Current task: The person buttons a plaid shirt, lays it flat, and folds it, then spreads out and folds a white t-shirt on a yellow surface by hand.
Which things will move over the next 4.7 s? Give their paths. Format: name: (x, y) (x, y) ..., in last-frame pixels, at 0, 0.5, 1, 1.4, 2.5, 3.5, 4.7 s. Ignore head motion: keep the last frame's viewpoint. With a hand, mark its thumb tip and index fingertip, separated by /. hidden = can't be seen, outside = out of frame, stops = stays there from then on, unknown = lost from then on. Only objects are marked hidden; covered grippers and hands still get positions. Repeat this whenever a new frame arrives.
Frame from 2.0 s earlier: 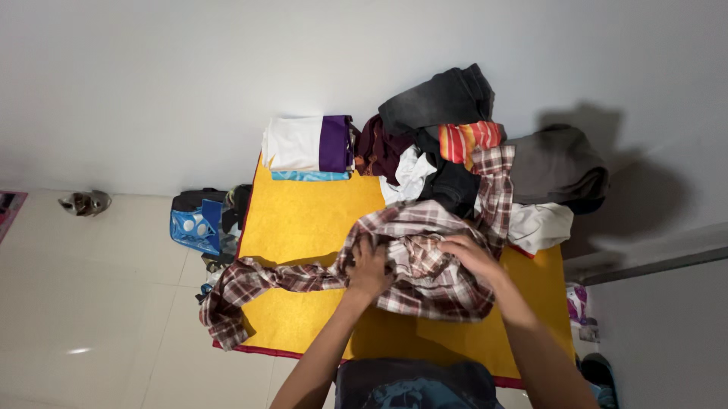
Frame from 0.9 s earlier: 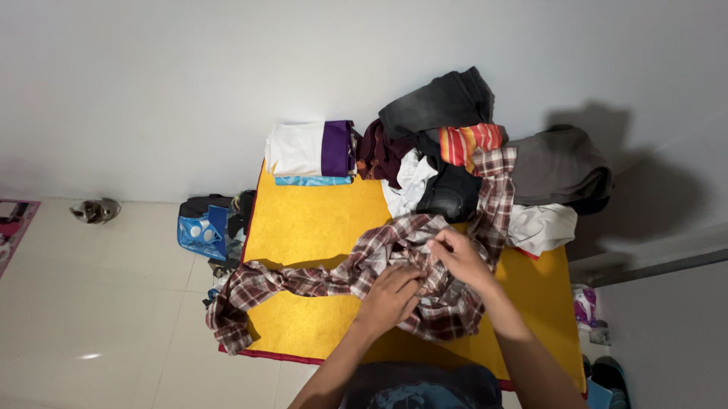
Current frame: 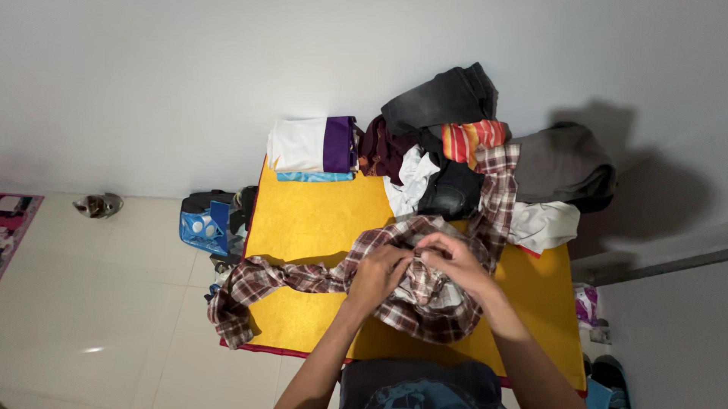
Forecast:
red and white plaid shirt: (419, 276) (421, 280) (419, 277) (418, 271) (418, 277) (434, 241) (429, 240)
left hand: (408, 260)/(410, 253) (414, 267)/(413, 257) (402, 249)/(400, 243) (413, 258)/(406, 256) (385, 255)/(378, 238) (385, 240)/(374, 217) (412, 247)/(411, 244)
right hand: (422, 259)/(419, 249) (422, 264)/(418, 253) (419, 258)/(418, 251) (419, 258)/(417, 250) (425, 236)/(431, 225) (528, 196)/(505, 192) (419, 260)/(430, 243)

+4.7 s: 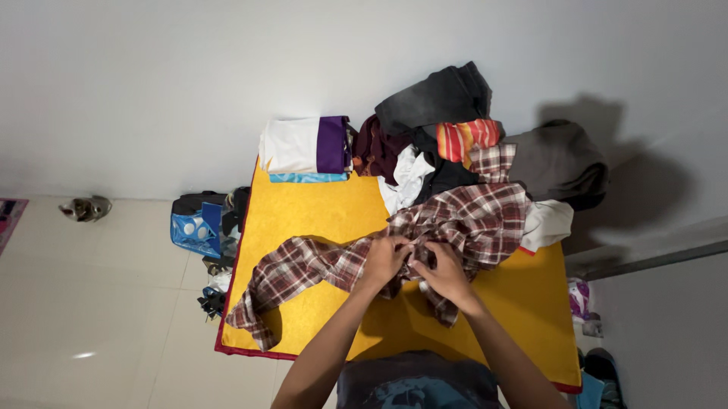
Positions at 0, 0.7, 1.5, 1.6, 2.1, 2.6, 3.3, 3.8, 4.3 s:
left hand: (409, 248)/(408, 244) (416, 255)/(411, 250) (409, 250)/(411, 250) (407, 252)/(407, 252) (388, 234)/(386, 230) (406, 259)/(401, 240) (406, 254)/(403, 248) (394, 257)/(396, 250) (397, 253)/(396, 250)
right hand: (416, 261)/(427, 243) (423, 257)/(423, 255) (420, 253)/(420, 258) (420, 250)/(419, 252) (417, 250)/(415, 254) (429, 233)/(421, 234) (408, 258)/(415, 250) (409, 260)/(410, 250) (409, 259)/(408, 254)

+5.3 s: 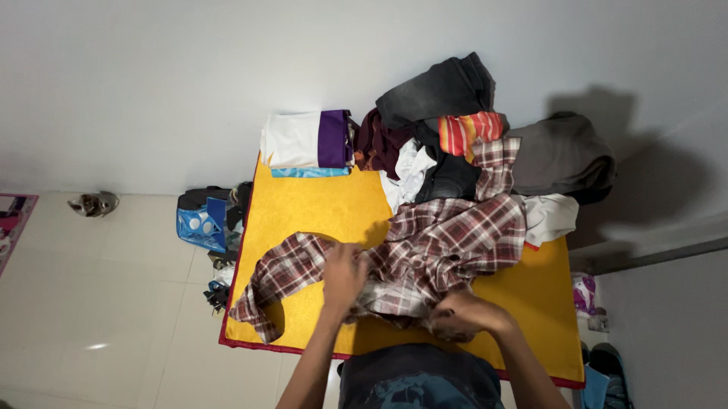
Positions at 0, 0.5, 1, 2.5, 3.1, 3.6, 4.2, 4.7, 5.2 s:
red and white plaid shirt: (421, 259) (421, 259) (424, 265) (422, 264) (421, 266) (417, 282) (414, 289) (412, 181) (413, 234)
left hand: (364, 259)/(358, 251) (415, 249)/(421, 239) (419, 244)/(417, 240) (423, 249)/(421, 248) (399, 238)/(397, 234) (402, 276)/(406, 271) (354, 302)/(352, 278) (296, 117)/(287, 86) (325, 335)/(318, 335)
right hand: (434, 321)/(440, 324) (435, 274)/(433, 268) (423, 249)/(428, 253) (436, 247)/(436, 249) (429, 279)/(430, 285) (440, 269)/(441, 261) (492, 344)/(462, 318) (549, 137)/(563, 112) (490, 319)/(492, 311)

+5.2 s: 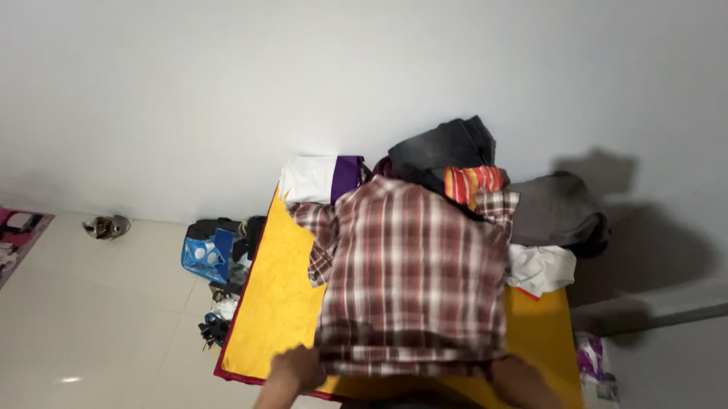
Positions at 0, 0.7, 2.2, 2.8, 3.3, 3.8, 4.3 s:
red and white plaid shirt: (412, 273) (399, 314) (403, 265) stops
left hand: (318, 368)/(310, 368) (359, 272)/(356, 245) (400, 302)/(377, 278) (379, 281)/(376, 268) (384, 282)/(382, 281) (383, 277)/(381, 272) (383, 280)/(383, 273)
right hand: (484, 366)/(487, 358) (428, 264)/(432, 241) (416, 308)/(411, 304) (401, 280)/(402, 267) (396, 281)/(399, 278) (395, 285)/(395, 283) (391, 281)/(392, 281)

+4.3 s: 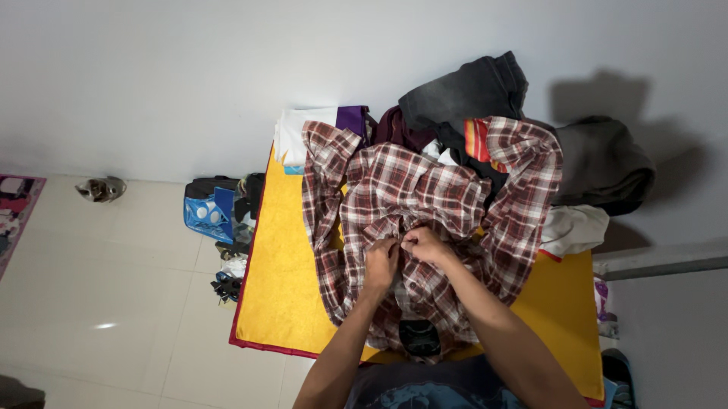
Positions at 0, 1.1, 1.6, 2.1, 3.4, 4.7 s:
left hand: (396, 247)/(395, 240) (397, 253)/(401, 240) (401, 249)/(399, 243) (394, 238)/(393, 238) (386, 270)/(383, 267) (395, 271)/(396, 264)
right hand: (403, 245)/(404, 245) (405, 233)/(403, 245) (399, 236)/(400, 247) (402, 237)/(406, 239) (406, 277)/(409, 272) (402, 264)/(399, 268)

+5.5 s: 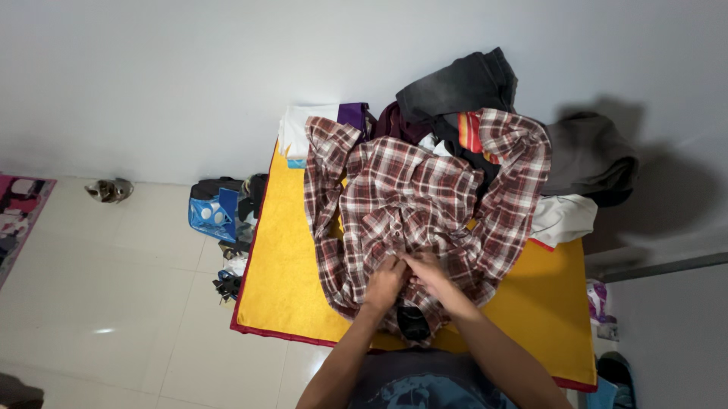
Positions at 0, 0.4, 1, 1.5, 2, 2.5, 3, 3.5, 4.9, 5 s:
left hand: (402, 275)/(404, 261) (402, 270)/(400, 265) (398, 261)/(396, 258) (394, 262)/(392, 260) (394, 269)/(393, 263) (410, 298)/(408, 281) (398, 288)/(399, 286) (396, 277)/(400, 271) (399, 275)/(397, 273) (402, 279)/(399, 279)
right hand: (404, 257)/(408, 263) (404, 261)/(402, 257) (405, 261)/(403, 254) (404, 261)/(405, 260) (415, 269)/(412, 264) (417, 255)/(394, 236) (403, 293)/(403, 284) (406, 281)/(409, 273) stops

